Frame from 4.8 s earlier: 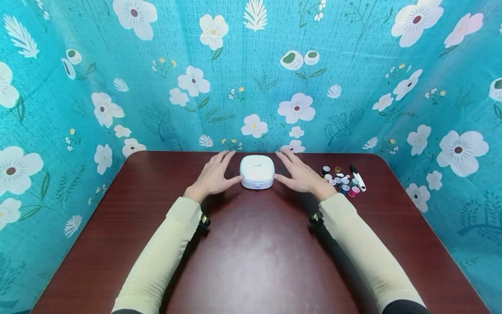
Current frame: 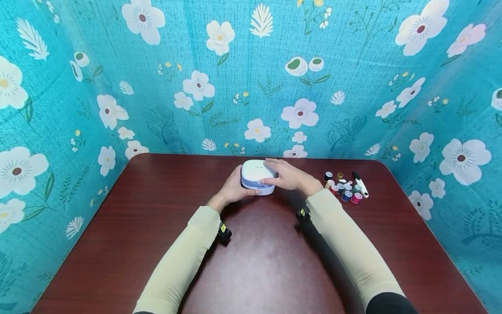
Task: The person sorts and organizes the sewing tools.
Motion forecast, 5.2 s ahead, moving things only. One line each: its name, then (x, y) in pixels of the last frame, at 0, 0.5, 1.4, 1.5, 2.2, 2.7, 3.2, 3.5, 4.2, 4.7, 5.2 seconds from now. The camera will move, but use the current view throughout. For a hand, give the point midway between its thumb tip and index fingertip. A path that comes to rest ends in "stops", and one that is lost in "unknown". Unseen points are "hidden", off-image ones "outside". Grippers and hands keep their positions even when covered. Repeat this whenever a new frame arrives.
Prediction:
right hand: (266, 172) (266, 171) (267, 169) (267, 168) (269, 161) (275, 161) (276, 157) (279, 154) (281, 150) stops

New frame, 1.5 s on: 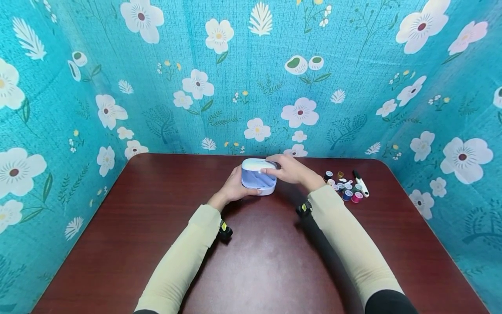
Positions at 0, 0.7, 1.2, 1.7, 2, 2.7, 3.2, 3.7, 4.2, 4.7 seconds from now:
right hand: (267, 168) (269, 160) (275, 161) (276, 156) (279, 153) (281, 149) (281, 147) (280, 149) (277, 155) (270, 165)

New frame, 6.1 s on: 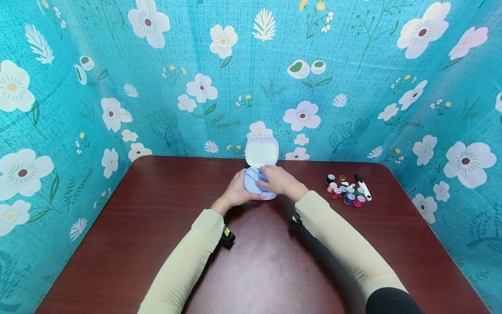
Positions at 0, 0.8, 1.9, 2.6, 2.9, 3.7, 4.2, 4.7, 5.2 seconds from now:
light blue plastic tray insert: (260, 181) (261, 181) (262, 180) (265, 179) (269, 179) (271, 190) (272, 196) (272, 204) (271, 212)
right hand: (262, 180) (262, 178) (261, 177) (267, 175) (271, 176) (271, 186) (270, 191) (270, 199) (270, 208)

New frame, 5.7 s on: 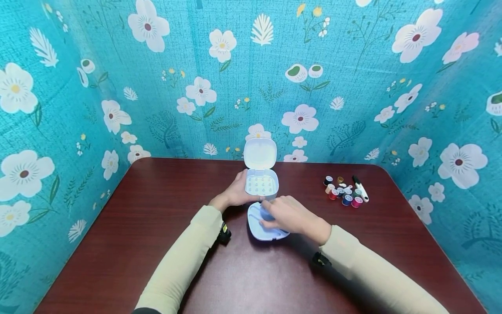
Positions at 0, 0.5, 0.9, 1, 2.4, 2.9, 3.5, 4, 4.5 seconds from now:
light blue plastic tray insert: (268, 222) (268, 228) stops
right hand: (266, 216) (268, 225) (268, 226) (267, 227) (265, 229) (268, 222) (294, 202) (317, 194) (335, 195)

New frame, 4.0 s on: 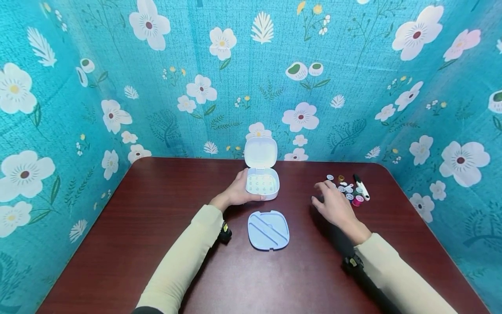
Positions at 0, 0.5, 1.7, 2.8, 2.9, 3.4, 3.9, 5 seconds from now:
red thread spool: hidden hidden (330, 193) (309, 191) (307, 189) (296, 185) (287, 180) (273, 175)
right hand: (318, 193) (336, 193) (333, 192) (314, 188) (312, 187) (302, 182) (293, 177) (279, 172)

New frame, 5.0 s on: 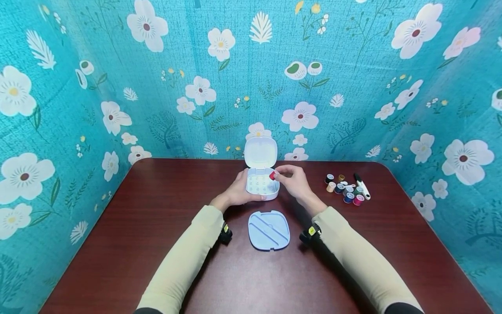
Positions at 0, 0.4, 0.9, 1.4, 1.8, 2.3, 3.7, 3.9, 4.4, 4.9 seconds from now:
red thread spool: (273, 175) (269, 175) (263, 175) (260, 174) (256, 174) (254, 175) stops
right hand: (279, 173) (275, 172) (269, 172) (266, 172) (262, 171) (259, 172) (256, 175) stops

